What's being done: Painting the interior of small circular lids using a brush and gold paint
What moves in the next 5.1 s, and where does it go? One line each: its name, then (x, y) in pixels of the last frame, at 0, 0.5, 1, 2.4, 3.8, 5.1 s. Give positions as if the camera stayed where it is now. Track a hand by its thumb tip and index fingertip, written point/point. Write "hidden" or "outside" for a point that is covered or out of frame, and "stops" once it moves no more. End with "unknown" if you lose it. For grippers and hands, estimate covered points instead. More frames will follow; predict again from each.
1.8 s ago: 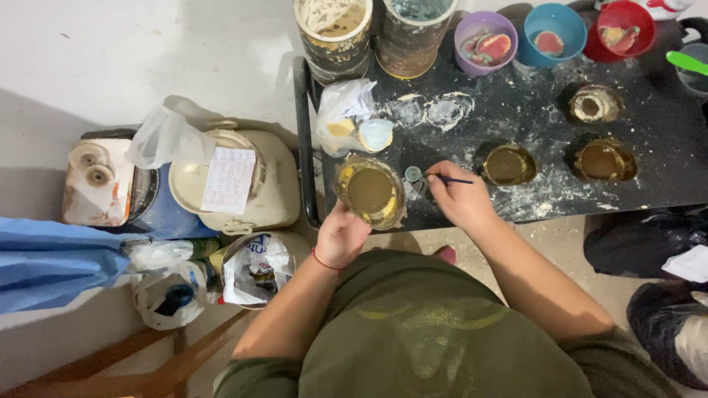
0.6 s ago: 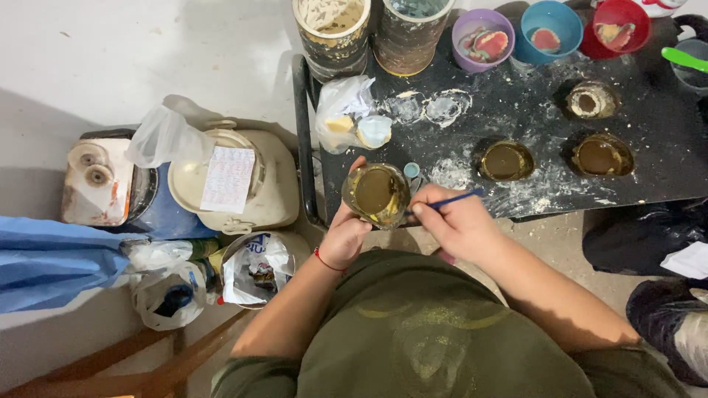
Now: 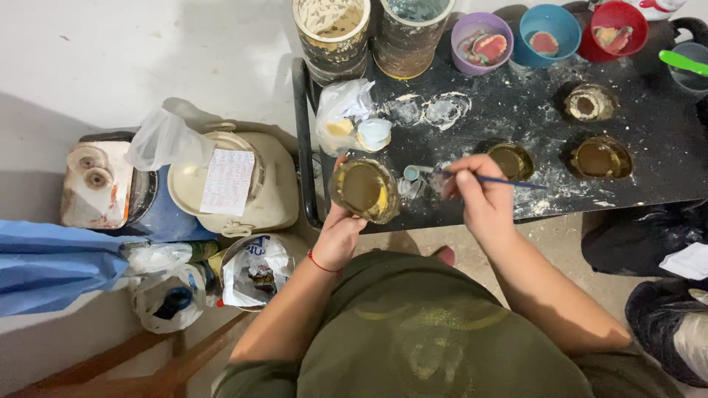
blue-handled paintbrush: (476, 178) (439, 185) (441, 222) (441, 184) (442, 174) (433, 200)
gold lid with yellow patches: (365, 189) (363, 189) (372, 192) (380, 201) (363, 196) (381, 200)
left hand: (366, 222)/(346, 164) (378, 222)/(339, 162) (394, 226)/(356, 161) (401, 226)/(364, 173) (331, 200)/(349, 174) (371, 207)/(367, 171)
right hand: (460, 172)/(448, 169) (427, 183)/(425, 177) (423, 216)/(419, 219) (419, 204)/(413, 177) (430, 172)/(425, 172) (407, 196)/(403, 199)

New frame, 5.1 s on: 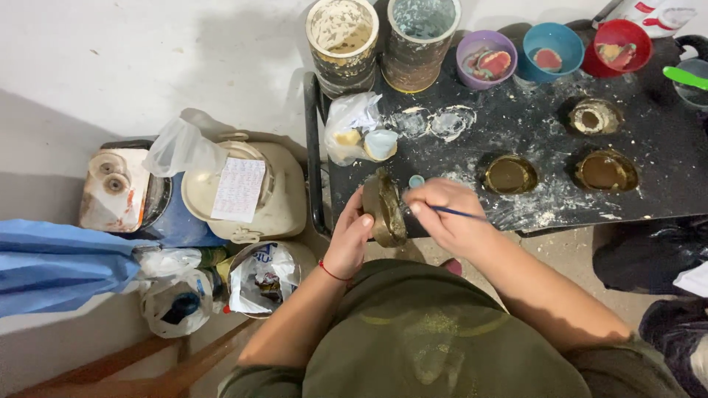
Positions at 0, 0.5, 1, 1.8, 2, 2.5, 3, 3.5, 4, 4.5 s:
blue-handled paintbrush: (435, 207) (443, 229) (449, 227) (452, 232) (451, 210) (447, 204) (451, 201) (451, 202) (441, 186) (447, 189)
gold lid with yellow patches: (384, 207) (384, 208) (382, 208) (380, 208) (381, 208) (407, 213) (412, 212) (408, 215) (375, 226) (369, 209)
left hand: (374, 213)/(372, 179) (374, 219)/(367, 181) (374, 223)/(367, 177) (371, 235)/(357, 176) (370, 235)/(359, 177) (384, 248)/(375, 181) (368, 239)/(366, 175) (346, 210)/(370, 169) (339, 206)/(393, 200) (337, 207)/(351, 175)
right hand: (409, 202)/(405, 206) (419, 224)/(418, 228) (426, 223)/(418, 224) (435, 227)/(428, 226) (423, 231)/(422, 203) (407, 248)/(433, 210) (413, 246)/(438, 206) (416, 254)/(435, 203) (419, 230)/(412, 183) (434, 187)/(431, 184)

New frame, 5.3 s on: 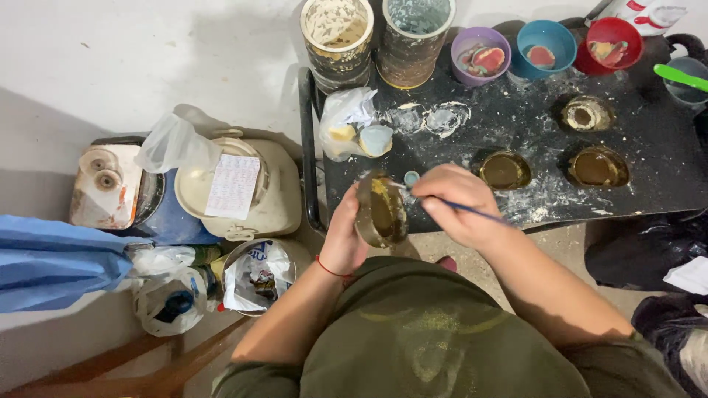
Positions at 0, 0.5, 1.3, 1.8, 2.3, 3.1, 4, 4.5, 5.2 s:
blue-handled paintbrush: (445, 201) (447, 216) (442, 221) (448, 238) (458, 242) (501, 200) (521, 115) (590, 108) (438, 186)
gold lid with yellow patches: (381, 209) (380, 212) (379, 212) (382, 213) (386, 209) (468, 202) (496, 117) stops
gold lid with inner ring: (585, 114) (585, 114) (585, 114) (585, 114) (585, 114) (585, 114) (585, 114) (574, 111) (396, 196)
left hand: (351, 195)/(374, 174) (358, 198)/(372, 182) (372, 214)/(370, 178) (381, 227)/(371, 176) (388, 230)/(372, 173) (466, 236)/(451, 163) (461, 223)/(457, 210) (489, 227)/(485, 213) (363, 210)/(397, 160)
right hand: (421, 199)/(409, 194) (425, 210)/(419, 217) (420, 213)/(412, 212) (426, 228)/(420, 235) (434, 236)/(434, 242) (474, 242)/(492, 197) (505, 149)/(518, 114) (582, 139)/(583, 105) (405, 244)/(425, 188)

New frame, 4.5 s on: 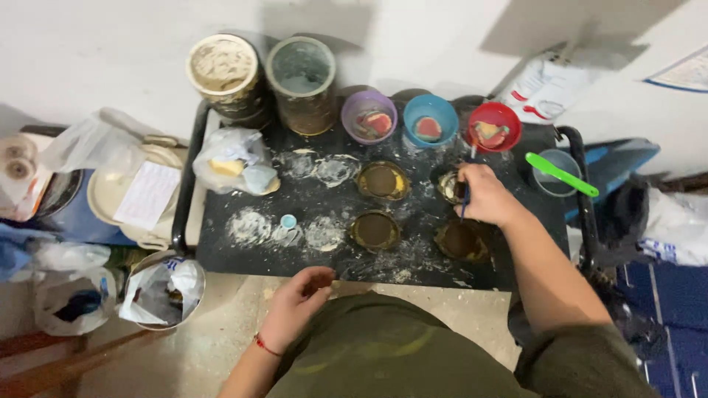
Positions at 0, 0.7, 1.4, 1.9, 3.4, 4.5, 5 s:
blue-handled paintbrush: (468, 186) (227, 254) (299, 246) (291, 244) (200, 296) (214, 314) (288, 243)
gold lid with inner ring: (454, 186) (191, 255) (172, 253) (171, 259) (170, 274) (194, 267) (179, 267)
left hand: (329, 290)/(333, 274) (165, 263)/(228, 215) (150, 222)/(202, 253) (153, 215)/(205, 248) (160, 238)/(195, 275) (175, 248)/(207, 263) (164, 235)/(196, 260)
right hand: (460, 213)/(462, 182) (189, 305)/(215, 253) (289, 239)/(288, 232) (281, 233)/(280, 228) (178, 291)/(183, 298) (193, 309)/(198, 306) (279, 240)/(283, 234)

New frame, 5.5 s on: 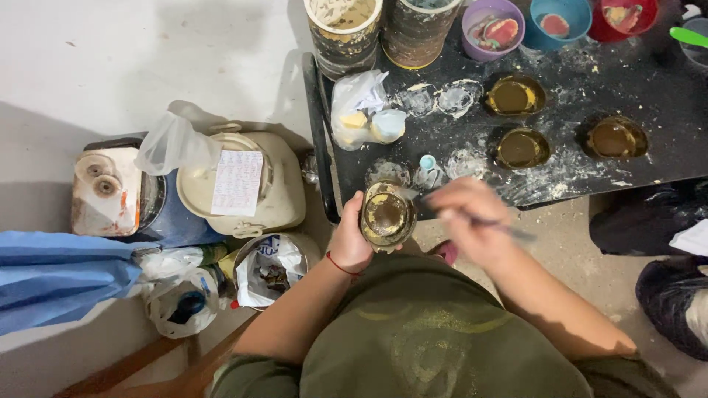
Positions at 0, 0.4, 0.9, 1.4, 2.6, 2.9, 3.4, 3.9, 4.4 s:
blue-handled paintbrush: (465, 216) (426, 235) (431, 231) (430, 231) (459, 206) (427, 225) (426, 242) (435, 233) (451, 215)
left hand: (356, 190)/(396, 214) (366, 205)/(397, 214) (360, 201)/(386, 202) (358, 197)/(385, 199) (357, 187)/(396, 207) (363, 199)/(396, 216) (368, 194)/(399, 218) (369, 194)/(397, 219) (367, 187)/(398, 208)
right hand: (438, 206)/(430, 201) (408, 228)/(401, 227) (414, 218)/(414, 224) (412, 218)/(412, 221) (447, 198)/(436, 197) (407, 216)/(400, 216) (400, 242)/(395, 248) (415, 234)/(411, 243) (427, 208)/(421, 214)

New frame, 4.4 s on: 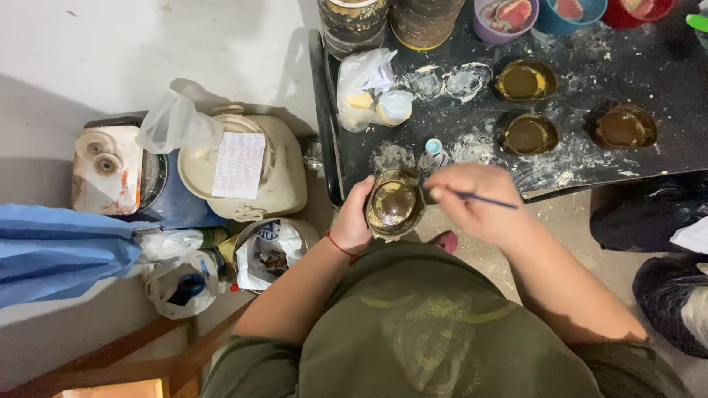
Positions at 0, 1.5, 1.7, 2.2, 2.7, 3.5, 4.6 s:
blue-handled paintbrush: (459, 195) (487, 180) (456, 203) (441, 193) (449, 187) (449, 181) (472, 176)
gold lid with inner ring: (395, 203) (390, 178) (390, 176) (392, 177) (390, 178) (407, 192) (432, 195)
left hand: (372, 168)/(402, 191) (398, 217)/(372, 148) (402, 214)/(374, 147) (405, 215)/(377, 149) (403, 210)/(375, 147) (415, 227)/(398, 155) (354, 199)/(393, 153)
right hand: (434, 187)/(428, 193) (462, 173)/(452, 167) (442, 195)/(437, 198) (423, 183)/(416, 184) (435, 178)/(426, 181) (411, 226)/(435, 187) (442, 229)/(460, 185)

